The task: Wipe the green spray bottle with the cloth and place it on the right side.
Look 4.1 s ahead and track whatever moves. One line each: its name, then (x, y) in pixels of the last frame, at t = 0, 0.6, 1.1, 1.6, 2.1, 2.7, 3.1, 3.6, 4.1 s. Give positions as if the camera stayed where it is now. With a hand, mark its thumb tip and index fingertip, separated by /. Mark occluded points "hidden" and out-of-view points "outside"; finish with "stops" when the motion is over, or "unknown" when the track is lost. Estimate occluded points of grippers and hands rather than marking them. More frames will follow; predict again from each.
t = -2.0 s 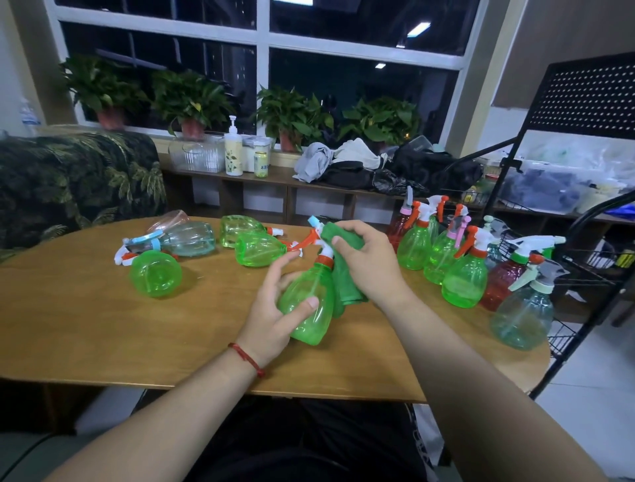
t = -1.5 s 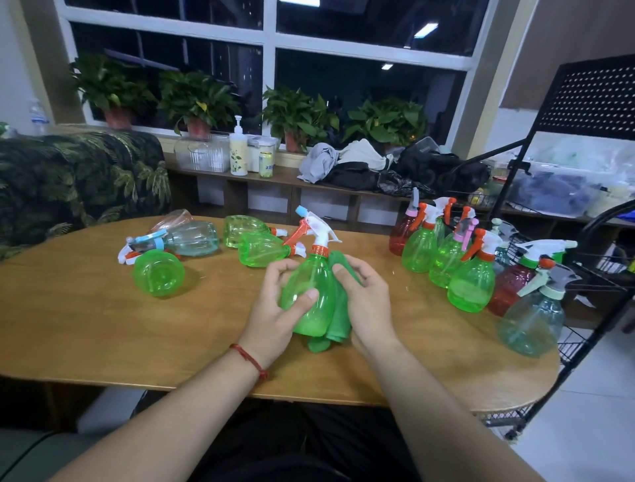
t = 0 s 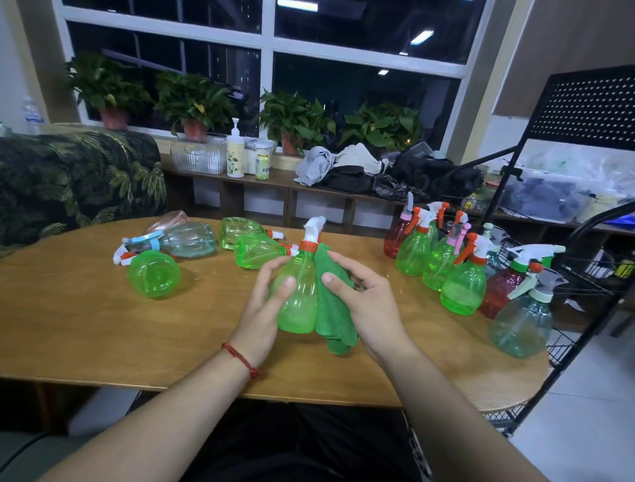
green spray bottle with blue nozzle: (300, 287) (302, 293) (304, 301) (298, 288) (308, 294) (322, 290) (412, 297) (470, 304) (469, 306)
green cloth: (334, 303) (329, 298) (302, 244) (345, 282) (346, 276) (358, 338) (436, 348) (488, 357) (490, 353)
left hand: (299, 279)/(294, 263) (312, 291)/(301, 251) (311, 296)/(305, 263) (300, 285)/(293, 250) (308, 289)/(303, 254) (327, 291)/(314, 260) (424, 304)/(403, 273) (473, 317)/(449, 288) (453, 317)/(442, 297)
right hand: (326, 279)/(329, 255) (326, 279)/(326, 255) (318, 261)/(296, 242) (344, 260)/(339, 239) (347, 259)/(343, 239) (354, 307)/(352, 285) (437, 320)/(441, 296) (489, 326)/(495, 303) (488, 322)/(492, 299)

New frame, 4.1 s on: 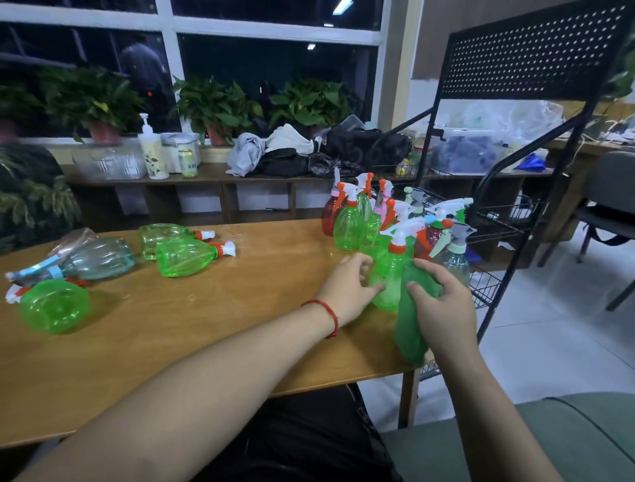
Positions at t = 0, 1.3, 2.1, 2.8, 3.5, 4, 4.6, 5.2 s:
green cloth: (414, 312) (227, 298) (227, 300) (235, 291) (206, 292) (184, 317) (200, 293) (199, 304)
green spray bottle with orange nozzle: (54, 305) (48, 300) (86, 324) (188, 295) (181, 298) (158, 288) stops
left hand: (383, 285)/(371, 267) (84, 311)/(36, 279) (103, 326)/(80, 306) (204, 339)/(179, 271) (197, 335)/(164, 271) (186, 325)/(143, 263) (187, 328)/(149, 265) (193, 328)/(144, 262)
right hand: (409, 283)/(409, 261) (225, 274)/(216, 258) (225, 277)/(219, 260) (228, 280)/(224, 253) (206, 275)/(176, 268) (203, 318)/(169, 321) (205, 266)/(178, 251) (209, 288)/(172, 285)

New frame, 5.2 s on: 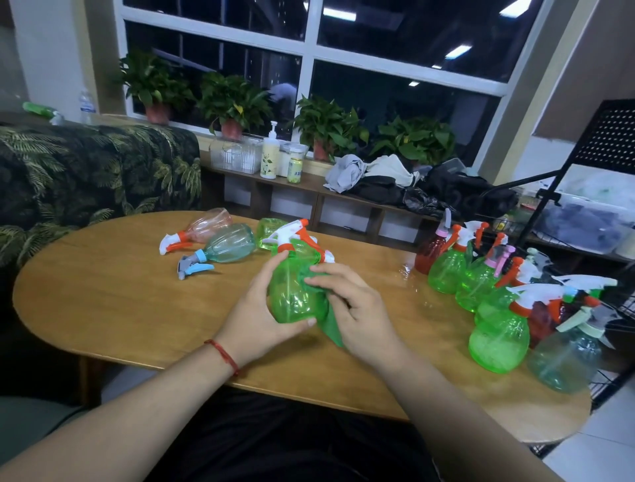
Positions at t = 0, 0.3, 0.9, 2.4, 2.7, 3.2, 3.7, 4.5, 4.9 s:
green cloth: (326, 303) (327, 310) (337, 305) (353, 315) (341, 319) (340, 320) (354, 322) (341, 317) (354, 321)
green spray bottle with orange nozzle: (296, 282) (294, 283) (311, 292) (327, 305) (308, 288) (311, 292) (326, 309) (315, 298) (326, 311)
left hand: (315, 323)/(290, 253) (315, 317)/(290, 253) (321, 337)/(306, 261) (337, 352)/(329, 273) (329, 325)/(304, 259) (330, 328)/(309, 260) (337, 354)/(329, 277) (332, 338)/(317, 269) (333, 355)/(329, 281)
right hand: (336, 292)/(310, 279) (336, 296)/(310, 285) (338, 279)/(326, 261) (356, 294)/(349, 274) (347, 300)/(335, 285) (351, 300)/(337, 281) (352, 299)/(342, 281) (352, 299)/(339, 281) (355, 297)/(344, 278)

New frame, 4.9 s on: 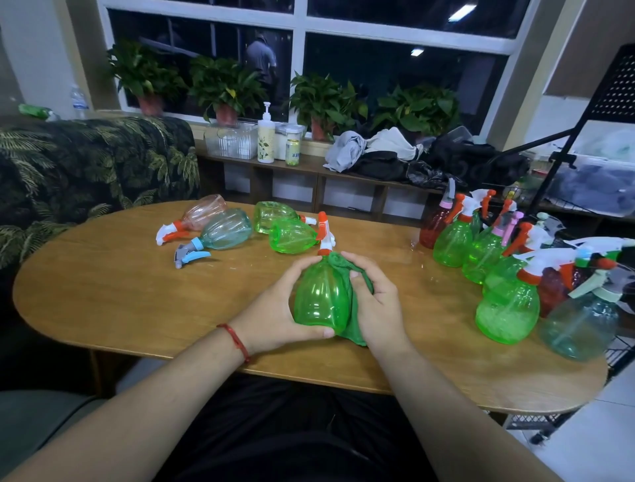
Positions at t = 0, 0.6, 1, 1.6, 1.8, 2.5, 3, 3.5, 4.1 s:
green cloth: (352, 299) (328, 297) (344, 300) (334, 297) (328, 300) (354, 301) (334, 297) (351, 301) (330, 295)
green spray bottle with orange nozzle: (322, 290) (291, 264) (316, 287) (304, 274) (295, 266) (325, 293) (300, 272) (321, 289) (297, 267)
left hand: (331, 334)/(324, 260) (320, 294)/(288, 239) (325, 322)/(316, 259) (328, 306)/(304, 243) (323, 295)/(291, 239) (332, 337)/(325, 263) (328, 304)/(299, 242) (330, 329)/(322, 257) (325, 303)/(294, 241)
right hand: (353, 275)/(340, 256) (338, 286)/(318, 271) (350, 270)/(337, 251) (345, 281)/(327, 265) (339, 284)/(322, 268) (355, 273)/(343, 256) (343, 286)/(327, 269) (353, 275)/(341, 254) (339, 288)/(323, 272)

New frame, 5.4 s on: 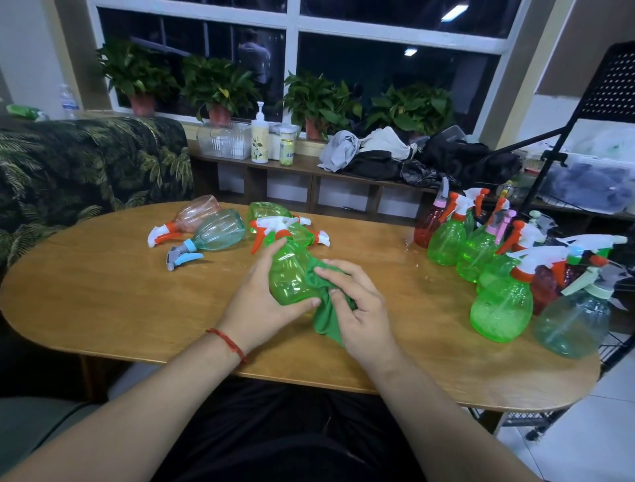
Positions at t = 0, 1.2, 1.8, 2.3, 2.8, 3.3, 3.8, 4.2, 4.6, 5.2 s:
green cloth: (328, 302) (336, 301) (341, 299) (321, 299) (348, 303) (334, 306) (311, 278) (349, 307) (339, 325) (353, 293)
green spray bottle with orange nozzle: (293, 269) (306, 282) (313, 290) (297, 276) (317, 294) (302, 269) (295, 269) (315, 261) (320, 239) (317, 246)
left hand: (320, 304)/(288, 240) (323, 320)/(305, 250) (328, 332)/(315, 254) (319, 314)/(297, 246) (329, 334)/(319, 255) (327, 294)/(300, 239) (296, 261)/(292, 239) (328, 280)/(307, 241) (335, 266)/(317, 218) (333, 274)/(322, 227)
right hand: (336, 288)/(320, 270) (344, 280)/(332, 257) (346, 281)/(334, 260) (330, 289)/(314, 266) (345, 277)/(335, 259) (342, 280)/(329, 263) (324, 292)/(306, 276) (361, 274)/(347, 258) (335, 287)/(314, 285) (364, 268)/(352, 257)

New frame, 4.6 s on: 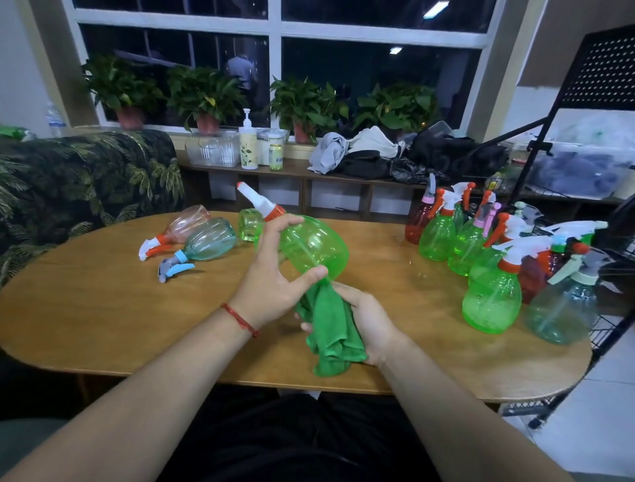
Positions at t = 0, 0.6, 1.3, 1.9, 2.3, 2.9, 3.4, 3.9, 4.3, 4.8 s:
green cloth: (331, 327) (344, 294) (335, 269) (326, 295) (320, 219) (307, 234) (352, 254) (357, 259) (332, 283) (324, 288)
green spray bottle with orange nozzle: (307, 242) (304, 250) (301, 270) (294, 270) (311, 288) (305, 289) (304, 286) (301, 283) (295, 276) (291, 272)
left hand: (323, 268)/(302, 222) (321, 276)/(308, 231) (324, 274)/(274, 226) (295, 262)/(261, 229) (329, 292)/(288, 236) (321, 287)/(278, 235) (317, 286)/(280, 237) (312, 281)/(271, 236) (294, 263)/(266, 236) (299, 262)/(287, 248)
right hand: (326, 289)/(305, 289) (353, 268)/(341, 258) (329, 255)/(338, 245) (327, 277)/(335, 250) (331, 232)/(320, 209) (324, 249)/(305, 232) (339, 229)/(329, 219) (347, 230)/(336, 221) (331, 252)/(318, 244) (328, 271)/(323, 240)

